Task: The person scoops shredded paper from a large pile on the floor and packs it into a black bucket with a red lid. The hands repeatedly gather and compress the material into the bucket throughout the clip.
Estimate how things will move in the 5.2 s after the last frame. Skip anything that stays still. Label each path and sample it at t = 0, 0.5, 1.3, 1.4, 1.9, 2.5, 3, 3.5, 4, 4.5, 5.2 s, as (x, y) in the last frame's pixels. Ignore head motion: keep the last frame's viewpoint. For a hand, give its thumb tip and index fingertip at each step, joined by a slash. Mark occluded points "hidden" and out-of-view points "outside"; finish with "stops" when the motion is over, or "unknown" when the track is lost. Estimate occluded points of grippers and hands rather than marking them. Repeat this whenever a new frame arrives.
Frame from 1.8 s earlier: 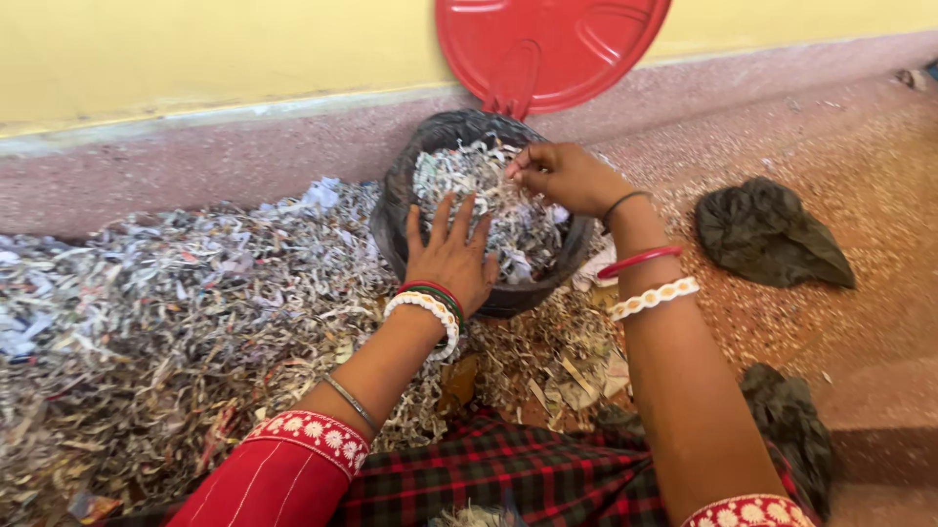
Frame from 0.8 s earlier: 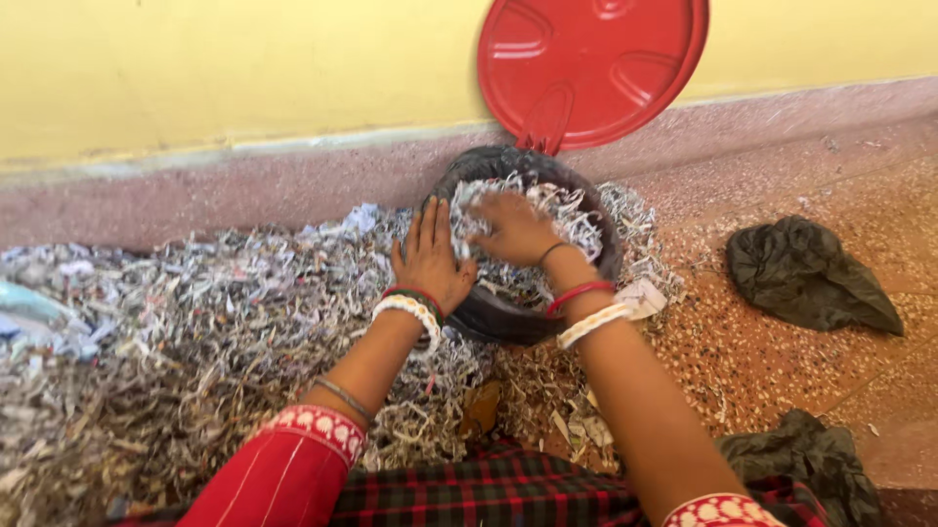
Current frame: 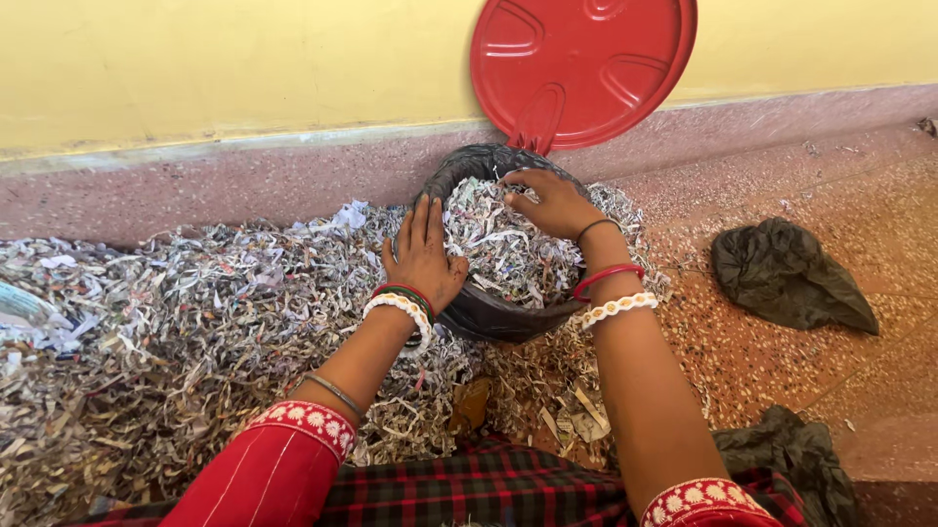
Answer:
wad of shredded paper: (510, 243) (500, 237) (530, 233) (527, 228) (507, 225) (508, 232) (514, 238) (499, 238) (504, 243) (508, 249) (527, 237)
right hand: (506, 205)/(510, 182) (514, 223)/(529, 207) (454, 251)/(454, 221) (455, 241)/(450, 214) (477, 273)/(469, 271) (529, 259)/(522, 282) (560, 201)/(554, 214) (515, 222)/(534, 204) (471, 201)/(491, 172) (480, 205)/(493, 191) (454, 245)/(458, 217)

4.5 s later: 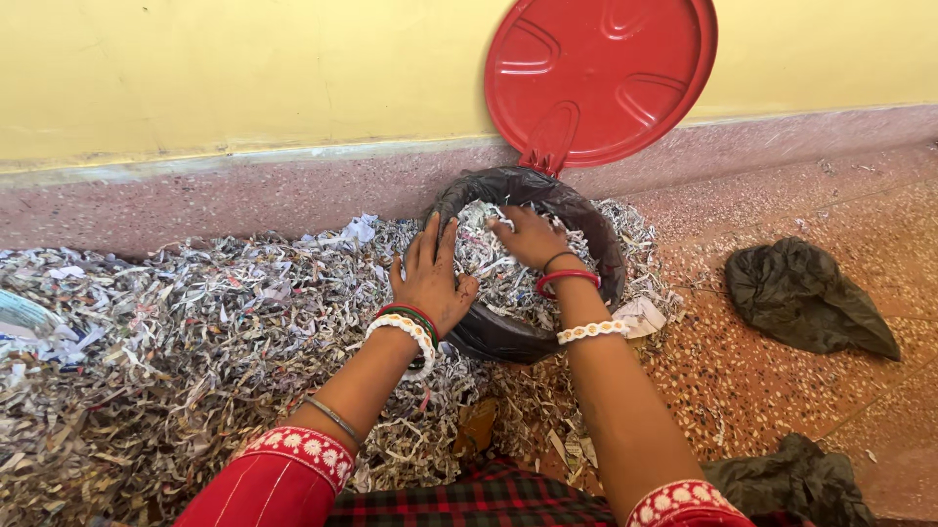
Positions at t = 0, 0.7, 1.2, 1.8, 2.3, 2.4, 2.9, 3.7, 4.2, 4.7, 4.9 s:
wad of shredded paper: (516, 266) (535, 255) (518, 257) (517, 251) (536, 249) (537, 254) (520, 268) (519, 264) (527, 259) (514, 263) (513, 269)
right hand: (489, 221)/(502, 208) (462, 261)/(466, 233) (541, 284)/(548, 311) (532, 309)/(522, 314) (465, 276)/(457, 243) (466, 283)/(458, 252) (504, 229)/(496, 214) (477, 228)/(494, 193) (456, 262)/(463, 221) (503, 245)/(517, 218) (507, 235)/(520, 208)

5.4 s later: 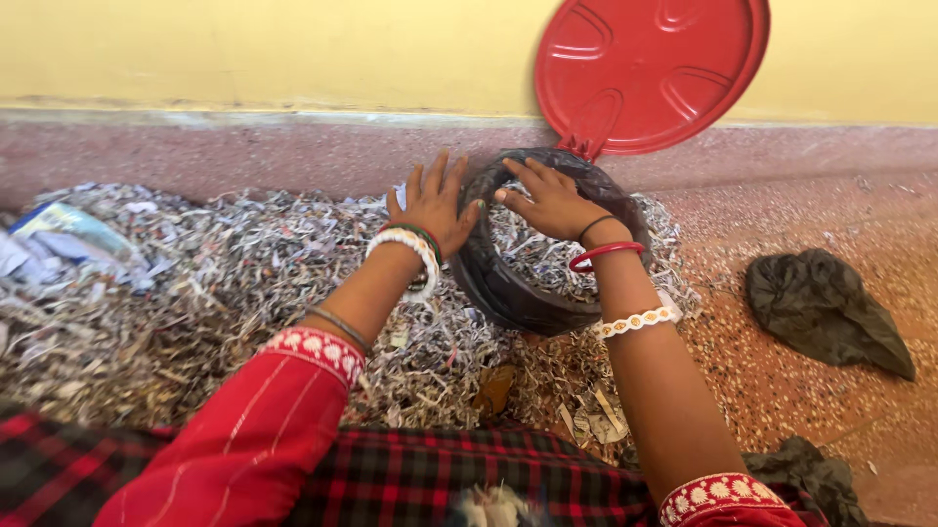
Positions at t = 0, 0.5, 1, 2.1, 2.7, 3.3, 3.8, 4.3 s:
handful of shredded paper: hidden hidden (330, 258) (329, 228) (331, 241) (345, 239) (335, 237) (368, 210)
left hand: (478, 209)/(462, 157) (372, 205)/(355, 147) (301, 260)/(292, 208) (263, 206)/(278, 199) (279, 246)/(283, 198) (297, 255)/(322, 226) (269, 231)/(284, 223) (287, 170)/(294, 149)
right hand: (503, 199)/(510, 163) (397, 207)/(396, 159) (352, 261)/(341, 217) (371, 222)/(359, 220) (387, 240)/(367, 232) (378, 254)/(371, 222) (392, 225)/(372, 215) (441, 171)/(418, 158)

